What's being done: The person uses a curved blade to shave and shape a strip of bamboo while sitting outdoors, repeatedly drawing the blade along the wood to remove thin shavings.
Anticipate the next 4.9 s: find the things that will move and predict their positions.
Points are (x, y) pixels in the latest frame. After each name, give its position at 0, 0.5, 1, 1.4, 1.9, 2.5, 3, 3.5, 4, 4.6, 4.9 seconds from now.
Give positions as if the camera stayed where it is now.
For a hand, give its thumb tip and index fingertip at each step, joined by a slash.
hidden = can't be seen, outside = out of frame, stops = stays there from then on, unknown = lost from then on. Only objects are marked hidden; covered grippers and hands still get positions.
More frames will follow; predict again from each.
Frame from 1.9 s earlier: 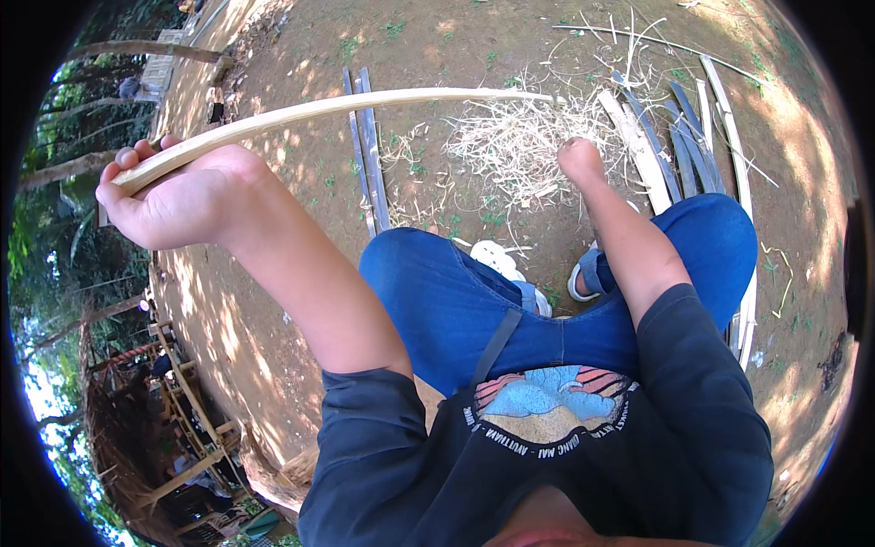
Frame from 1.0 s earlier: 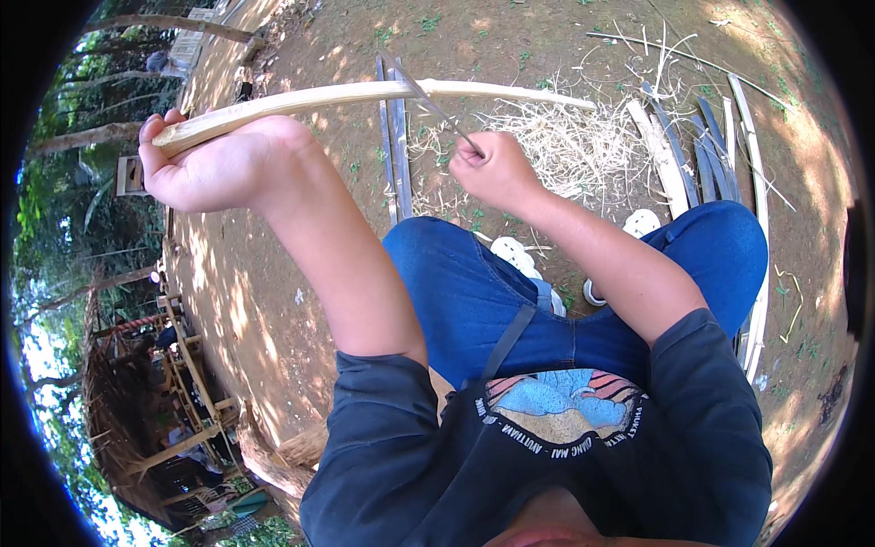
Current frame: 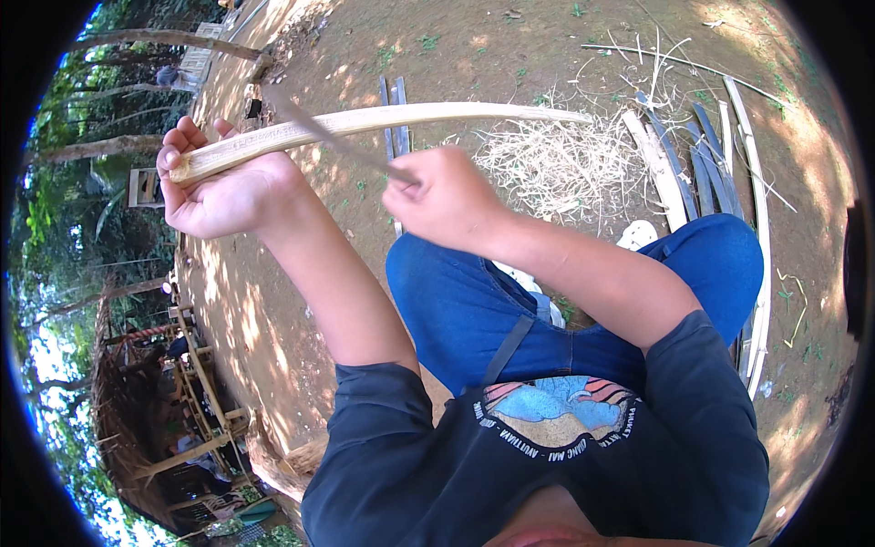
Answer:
long bamboo strip: (358, 120) (365, 117) (341, 119) (344, 113) (346, 105) (342, 97) (355, 103) (349, 99) (364, 108) (367, 97) (362, 110)
curved sickle blade: (335, 141) (525, 125) (344, 130) (298, 137) (569, 106) (242, 147) (497, 117) (321, 110) (488, 117) (306, 128) (467, 115)
left hand: (165, 185)/(173, 162) (164, 180)/(173, 160) (166, 187)/(193, 136) (177, 181)/(191, 133) (163, 178)/(189, 124) (191, 153)/(159, 133) (162, 171)/(196, 138) (182, 114)/(185, 131) (194, 123)/(194, 140) (192, 107)/(189, 129) (191, 122)/(185, 142)
right hand: (398, 185)/(425, 196) (531, 160)/(532, 164) (383, 181)/(420, 188) (362, 191)/(394, 198) (562, 146)/(563, 154) (312, 199)/(343, 205) (503, 162)/(510, 171) (382, 167)/(398, 181) (503, 158)/(505, 170) (370, 177)/(386, 192) (483, 158)/(493, 168)

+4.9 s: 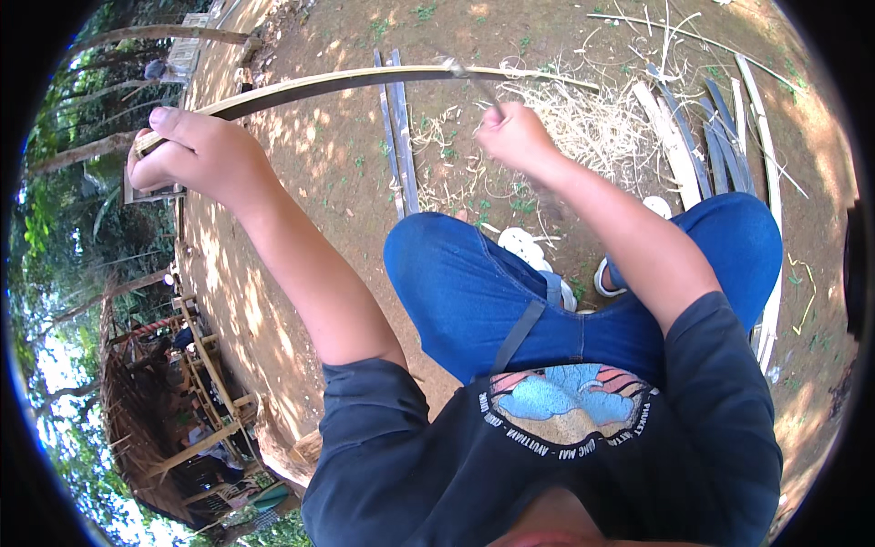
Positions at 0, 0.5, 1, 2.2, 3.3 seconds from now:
long bamboo strip: (358, 77) (360, 74) (364, 65) (362, 66) (378, 87)
curved sickle blade: (476, 82) (546, 45) (308, 107) (536, 88) (587, 103)
left hand: (161, 107)/(158, 130) (170, 108)/(167, 129) (165, 93)/(162, 117) (171, 95)/(158, 122) (172, 144)/(162, 143)
right hand: (495, 129)/(506, 140) (540, 97)/(550, 106) (380, 157)/(398, 168) (539, 124)/(541, 133) (600, 140)/(599, 139)

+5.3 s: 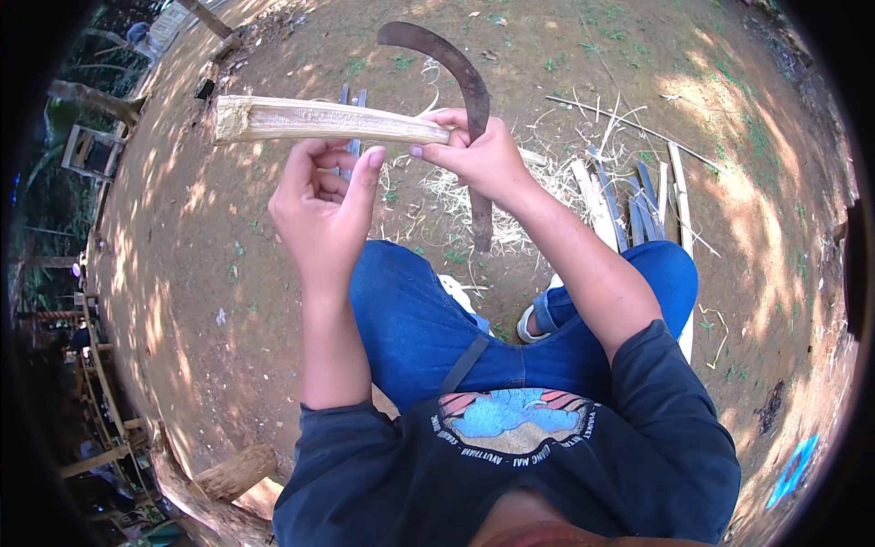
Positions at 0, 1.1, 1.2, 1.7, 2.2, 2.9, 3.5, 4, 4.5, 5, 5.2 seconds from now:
long bamboo strip: (349, 122) (371, 134) (381, 136) (392, 143) (390, 129) (401, 106) (419, 112) (413, 91) (423, 106) (413, 93) (421, 97)
curved sickle blade: (465, 75) (405, 152) (359, 151) (570, 143) (394, 137) (345, 121) (530, 160) (377, 95) (511, 148) (469, 132) (558, 175)
left hand: (378, 151)/(363, 160) (188, 113)/(173, 75) (190, 114)/(172, 79) (184, 135)/(179, 114) (181, 102)/(167, 95) (197, 50)/(173, 49) (199, 48)/(179, 47) (212, 12)/outside (189, 22)/(169, 22) (195, 4)/outside (196, 7)/(188, 0)
right hand: (417, 151)/(422, 129) (400, 191)/(449, 201) (401, 195)/(442, 205) (547, 172)/(547, 174) (426, 193)/(434, 203) (407, 173)/(428, 185) (535, 190)/(532, 190) (427, 162)/(456, 173) (527, 182)/(523, 183) (488, 177)/(489, 183) (561, 202)/(560, 200)

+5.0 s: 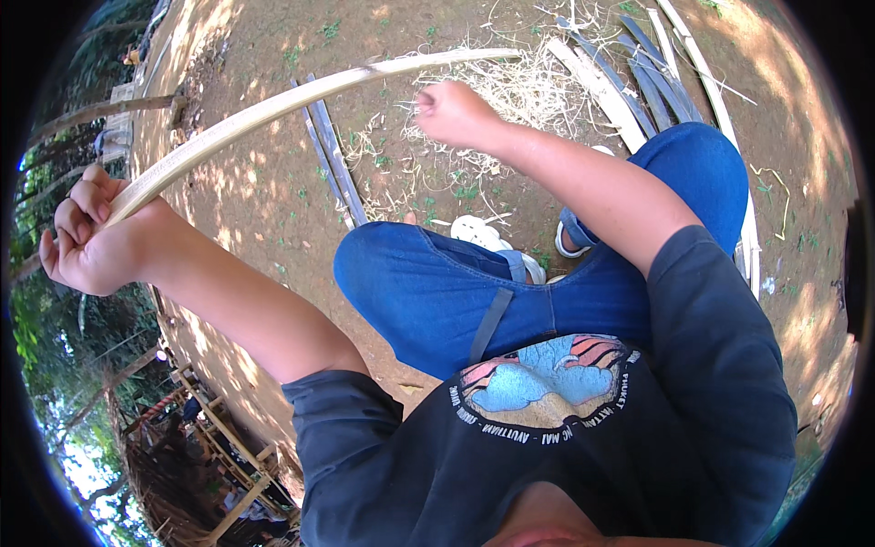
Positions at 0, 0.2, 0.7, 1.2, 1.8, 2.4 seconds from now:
long bamboo strip: (280, 104) (288, 103) (272, 101) (289, 93) (300, 65) (275, 75)
curved sickle blade: (390, 81) (529, 67) (243, 145) (448, 67) (241, 111) (447, 56)
left hand: (63, 235)/(54, 244) (65, 240)/(56, 247) (54, 228)/(44, 238) (49, 240)/(42, 259) (40, 200)/(32, 228) (41, 203)/(39, 228)
right hand: (436, 115)/(442, 120) (546, 95)/(545, 93) (328, 172)/(358, 169) (471, 101)/(474, 107) (327, 149)/(359, 148) (464, 89)/(473, 94)

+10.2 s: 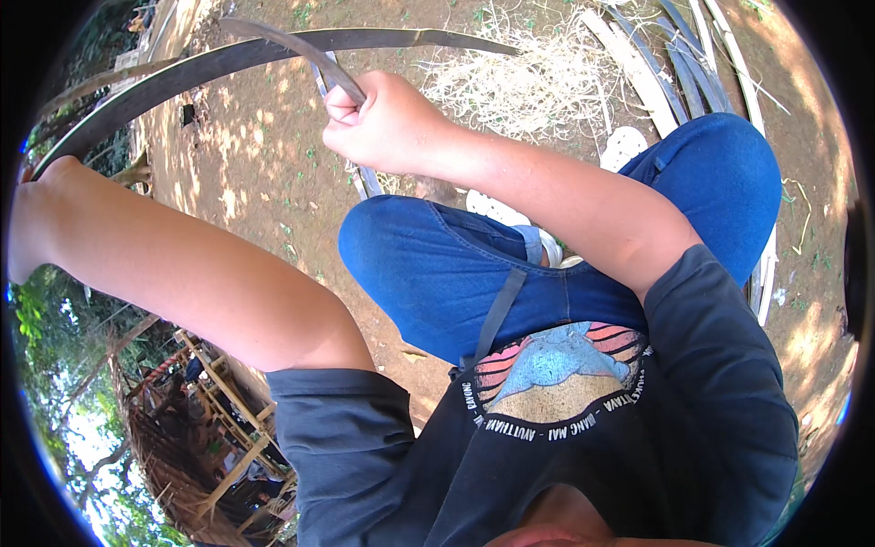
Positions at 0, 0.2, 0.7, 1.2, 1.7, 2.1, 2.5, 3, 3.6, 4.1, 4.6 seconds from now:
long bamboo strip: hidden hidden hidden (260, 53) (255, 52) (248, 71) (249, 69) (252, 54) (245, 52) (265, 54) (262, 69)
curved sickle blade: (308, 51) (370, 38) (387, 9) (429, 40) (240, 68) (339, 60) (335, 54) (334, 30) (403, 34) (512, 53) (213, 125)
right hand: (338, 126)/(380, 117) (387, 104)/(417, 104) (394, 73)/(421, 75) (449, 93)/(465, 98) (306, 138)/(347, 127) (384, 101)/(417, 100) (396, 93)/(403, 98) (373, 97)/(413, 97) (422, 89)/(437, 97) (528, 81)/(529, 82) (305, 161)/(337, 171)

